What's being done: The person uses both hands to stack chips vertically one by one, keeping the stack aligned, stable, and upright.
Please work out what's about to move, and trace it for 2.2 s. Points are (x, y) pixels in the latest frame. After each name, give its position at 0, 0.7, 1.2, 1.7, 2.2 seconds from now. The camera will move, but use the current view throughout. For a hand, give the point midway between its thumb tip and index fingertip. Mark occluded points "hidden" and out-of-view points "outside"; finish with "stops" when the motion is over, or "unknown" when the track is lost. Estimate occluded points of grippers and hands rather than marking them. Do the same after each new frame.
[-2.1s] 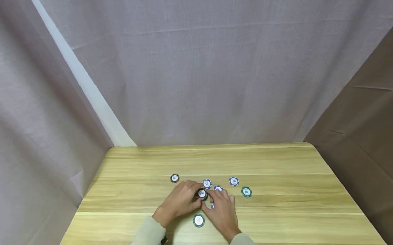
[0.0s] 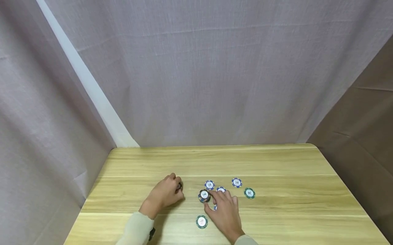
black poker chip: (180, 185) (198, 191) (204, 194) stops
left hand: (185, 188) (207, 188) (213, 192) (209, 191) (211, 196)

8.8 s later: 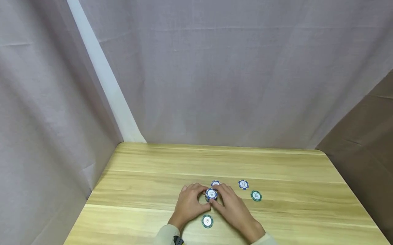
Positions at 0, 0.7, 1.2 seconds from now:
right hand: (218, 192) (242, 186) (249, 183)

